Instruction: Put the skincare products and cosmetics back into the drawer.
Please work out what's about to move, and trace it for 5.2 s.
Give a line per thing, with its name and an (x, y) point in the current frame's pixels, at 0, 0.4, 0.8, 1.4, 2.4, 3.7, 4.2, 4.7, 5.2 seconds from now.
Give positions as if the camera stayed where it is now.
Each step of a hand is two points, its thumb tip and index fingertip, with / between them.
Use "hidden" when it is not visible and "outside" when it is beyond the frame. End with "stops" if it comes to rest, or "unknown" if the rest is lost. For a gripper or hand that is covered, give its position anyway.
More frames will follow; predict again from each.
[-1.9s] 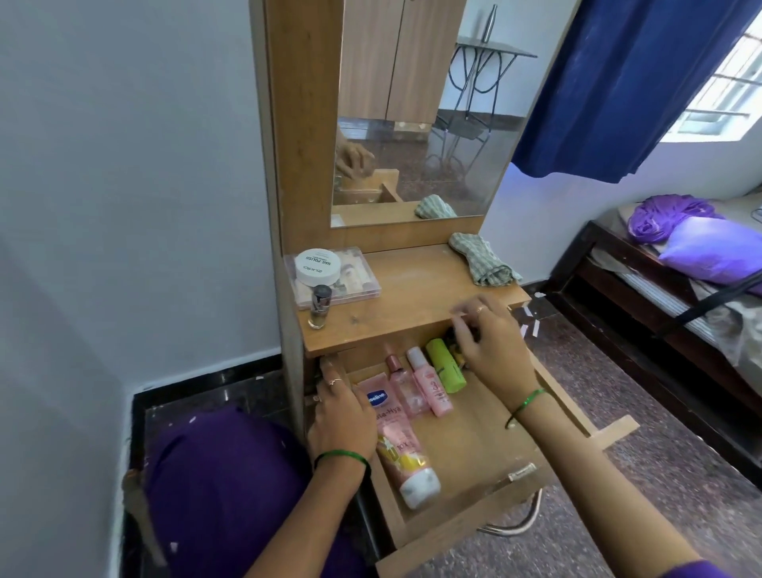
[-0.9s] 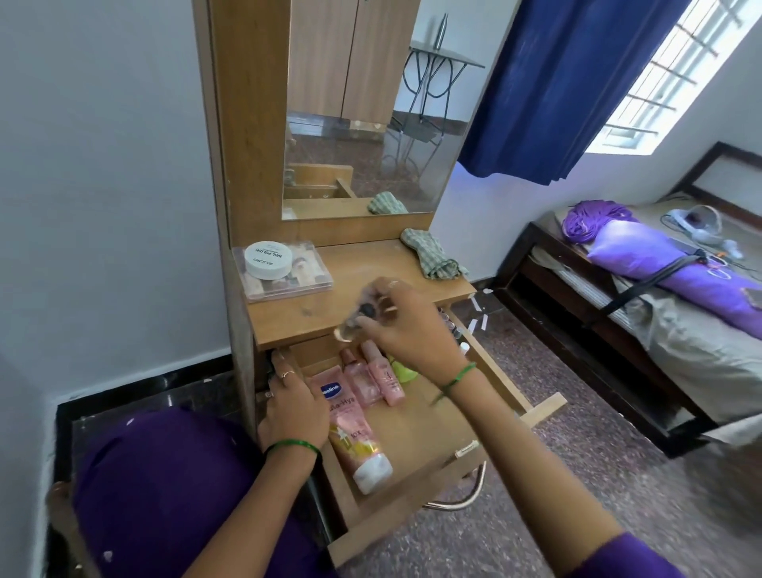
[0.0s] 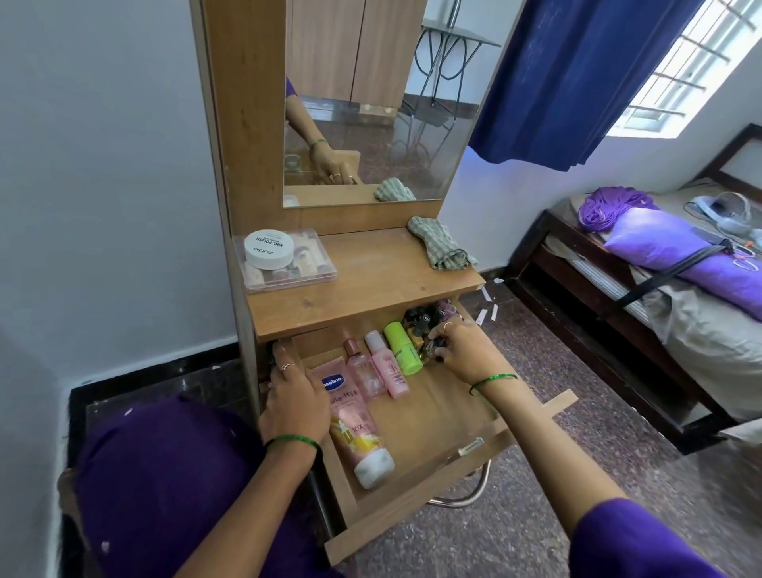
round white jar: (269, 249) (269, 249) (269, 249) (263, 246) (399, 425) (399, 434) stops
clear flat plastic box: (293, 261) (293, 261) (293, 261) (293, 261) (293, 261) (274, 258) (264, 238) (410, 296) (459, 396)
right hand: (440, 350)/(432, 337) (438, 341)/(433, 330) (341, 303)/(340, 287) (252, 255)/(265, 232) (399, 450)/(397, 403) (285, 288)/(305, 258) (299, 236)/(289, 231) (439, 298)/(431, 277) (482, 397)/(478, 393)

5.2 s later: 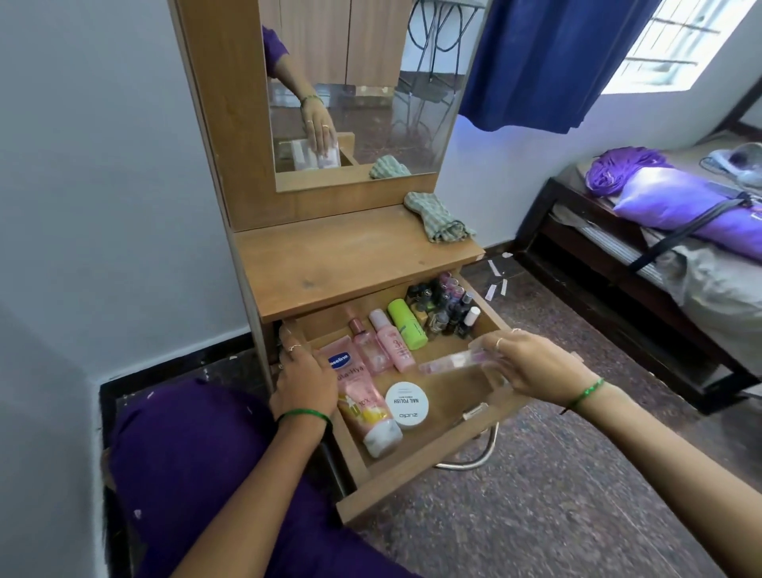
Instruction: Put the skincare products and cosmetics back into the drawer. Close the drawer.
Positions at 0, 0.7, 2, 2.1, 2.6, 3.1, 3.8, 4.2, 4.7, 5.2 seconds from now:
clear flat plastic box: (461, 362) (458, 371) (454, 370) (454, 371) (454, 372) (454, 379) (462, 372) stops
wooden drawer with metal handle: (431, 381) (431, 381) (431, 381) (431, 381) (431, 381) (431, 381) (431, 381) (431, 381) (425, 381) (405, 348)
left hand: (314, 350)/(283, 324) (315, 350)/(283, 324) (314, 349)/(283, 324) (314, 350)/(282, 325) (314, 348)/(282, 324) (314, 349)/(282, 325) (324, 359)/(285, 324) (422, 391)/(382, 338) (419, 418)/(382, 365) (383, 362)/(362, 315)
right hand: (483, 362)/(480, 359) (484, 384)/(461, 353) (475, 367)/(473, 364) (463, 368)/(461, 354) (449, 390)/(454, 347) (456, 392)/(457, 349) (475, 357)/(474, 325) (468, 470)/(498, 423) (436, 469)/(467, 431) (403, 420)/(435, 386)

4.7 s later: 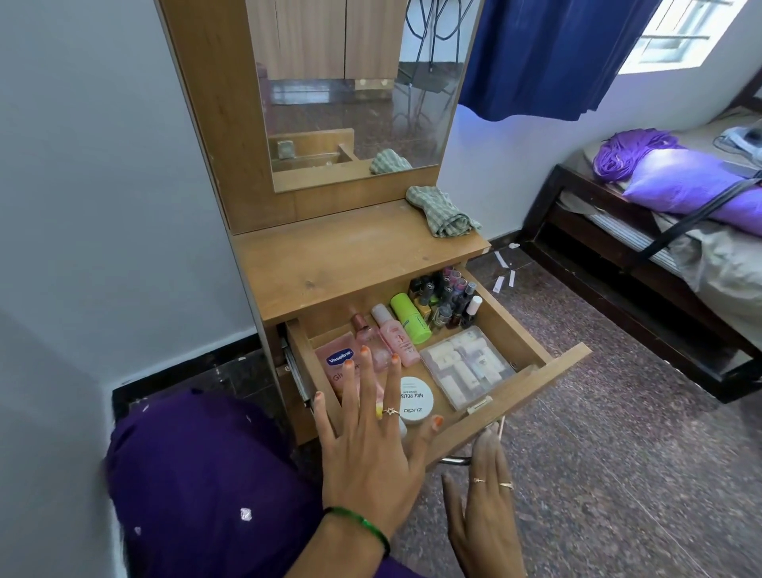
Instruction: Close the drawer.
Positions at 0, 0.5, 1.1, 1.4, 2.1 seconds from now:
wooden drawer with metal handle: (432, 379) (411, 347) (390, 318) (384, 310) (379, 305)
left hand: (427, 418)/(388, 365) (389, 363)/(365, 314) (380, 333)/(335, 267) (354, 313)/(316, 271) (338, 313)/(316, 251)
right hand: (446, 470)/(477, 429) (411, 420)/(443, 384) (383, 371)/(410, 328) (368, 351)/(394, 307) (398, 352)/(377, 312)

